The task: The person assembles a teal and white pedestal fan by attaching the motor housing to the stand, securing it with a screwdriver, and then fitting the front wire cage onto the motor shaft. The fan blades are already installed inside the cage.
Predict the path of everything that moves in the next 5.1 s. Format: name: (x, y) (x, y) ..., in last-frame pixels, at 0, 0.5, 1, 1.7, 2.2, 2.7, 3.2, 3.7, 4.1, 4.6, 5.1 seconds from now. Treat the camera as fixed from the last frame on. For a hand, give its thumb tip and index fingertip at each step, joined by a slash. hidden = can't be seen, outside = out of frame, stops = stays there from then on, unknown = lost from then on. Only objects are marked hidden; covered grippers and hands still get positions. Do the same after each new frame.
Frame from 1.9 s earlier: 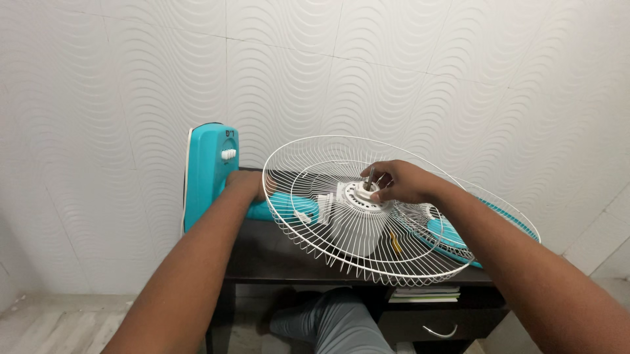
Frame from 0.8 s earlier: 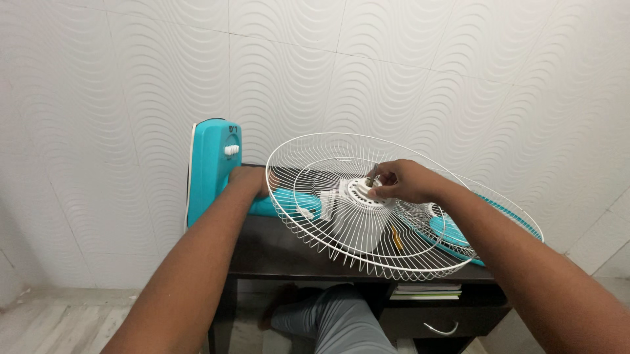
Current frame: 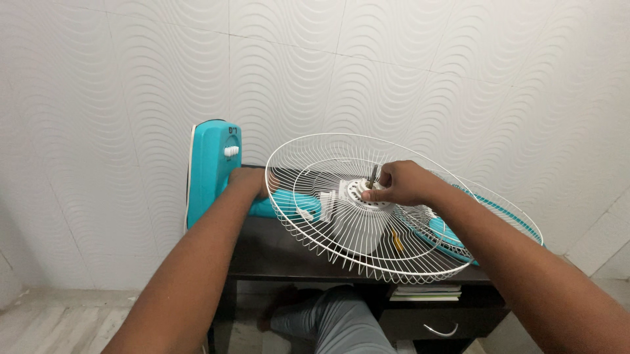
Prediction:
right hand: (364, 200)/(388, 191) (376, 195)/(391, 194) (380, 181)/(399, 188) (385, 198)/(369, 172) (376, 194)/(367, 172) (379, 201)/(369, 183) (376, 204)/(384, 198) (351, 188)/(380, 197) (368, 203)/(366, 186) (366, 200)/(379, 190) (374, 198)/(378, 178)

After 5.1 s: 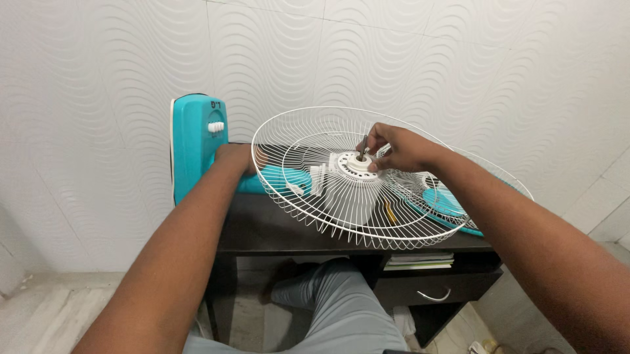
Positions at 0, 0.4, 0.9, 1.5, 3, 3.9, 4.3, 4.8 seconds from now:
right hand: (366, 170)/(370, 149) (350, 168)/(361, 156) (359, 173)/(364, 155) (354, 170)/(357, 152) (366, 171)/(367, 162) (349, 175)/(371, 164) (362, 171)/(353, 154) (366, 173)/(353, 156)

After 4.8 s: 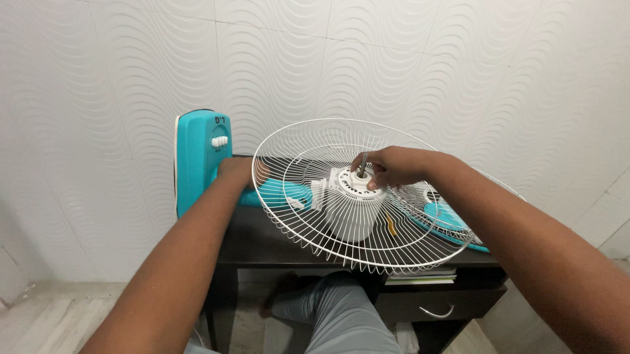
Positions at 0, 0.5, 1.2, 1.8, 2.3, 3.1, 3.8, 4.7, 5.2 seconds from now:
right hand: (367, 189)/(353, 171) (355, 194)/(366, 173) (363, 184)/(357, 164) (346, 181)/(367, 178) (361, 186)/(364, 174) (361, 193)/(378, 181) (353, 189)/(364, 168) (355, 184)/(357, 169) (351, 181)/(371, 177)

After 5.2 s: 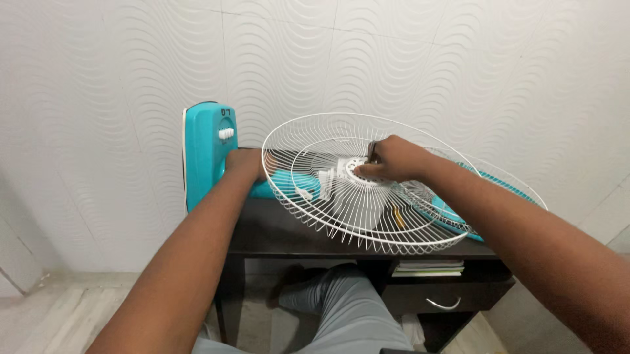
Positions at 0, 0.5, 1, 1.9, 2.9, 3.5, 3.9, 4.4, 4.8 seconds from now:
right hand: (357, 173)/(377, 169) (355, 169)/(390, 178) (351, 165)/(382, 174) (373, 179)/(372, 161) (352, 173)/(381, 173) (349, 173)/(381, 177) (371, 176)/(358, 158) (379, 177)/(363, 157) (376, 181)/(363, 158)

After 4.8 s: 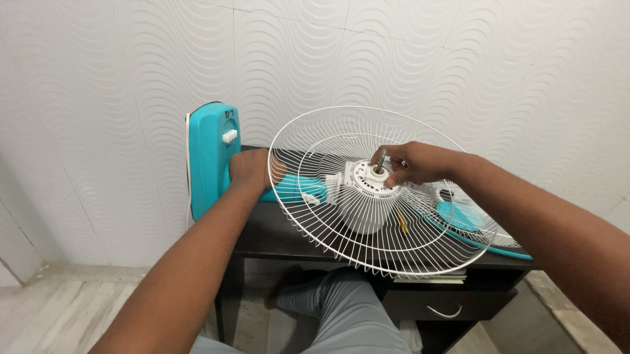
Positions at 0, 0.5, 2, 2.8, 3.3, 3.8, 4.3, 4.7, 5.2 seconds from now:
teal and white fan with rear wire guard: (321, 189) (319, 188) (318, 185) (319, 185) (318, 185) (318, 186) (316, 185) (310, 176) (309, 173)
white plastic guard lock nut: (377, 174) (377, 176) (376, 169) (380, 168) (382, 168) (384, 172) (384, 175) (382, 171) (391, 162)
left hand: (274, 164)/(267, 167) (275, 164)/(266, 166) (273, 161)/(267, 169) (274, 160)/(266, 167) (275, 159)/(267, 166) (278, 159)/(264, 168) (276, 158)/(263, 169) (270, 150)/(256, 160) (269, 147)/(260, 159)
right hand: (385, 188)/(371, 163) (384, 191)/(379, 167) (363, 163)/(384, 171) (364, 161)/(384, 171) (367, 179)/(383, 165) (366, 187)/(385, 174) (363, 190)/(383, 172) (366, 196)/(376, 168) (554, 185)/(527, 186)

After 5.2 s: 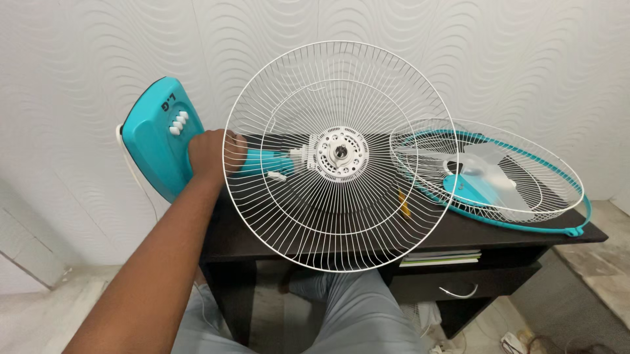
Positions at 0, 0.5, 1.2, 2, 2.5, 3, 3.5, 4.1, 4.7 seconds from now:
teal and white fan with rear wire guard: (287, 161) (292, 162) (311, 166) (283, 165) (272, 166) (282, 167) (284, 167) (275, 171) (282, 164)
left hand: (239, 138)/(232, 152) (241, 136)/(234, 149) (267, 144)/(261, 153) (228, 118)/(224, 119) (337, 179)/(326, 143) (341, 175)/(328, 149) (339, 176)/(332, 152) (322, 186)/(322, 160) (243, 197)/(238, 174)
right hand: (556, 154)/(524, 156) (482, 170)/(474, 174) (436, 182)/(441, 176) (356, 166)/(369, 136) (345, 172)/(351, 151) (355, 158)/(358, 158) (363, 164)/(358, 165) (369, 213)/(360, 183) (403, 220)/(448, 197)

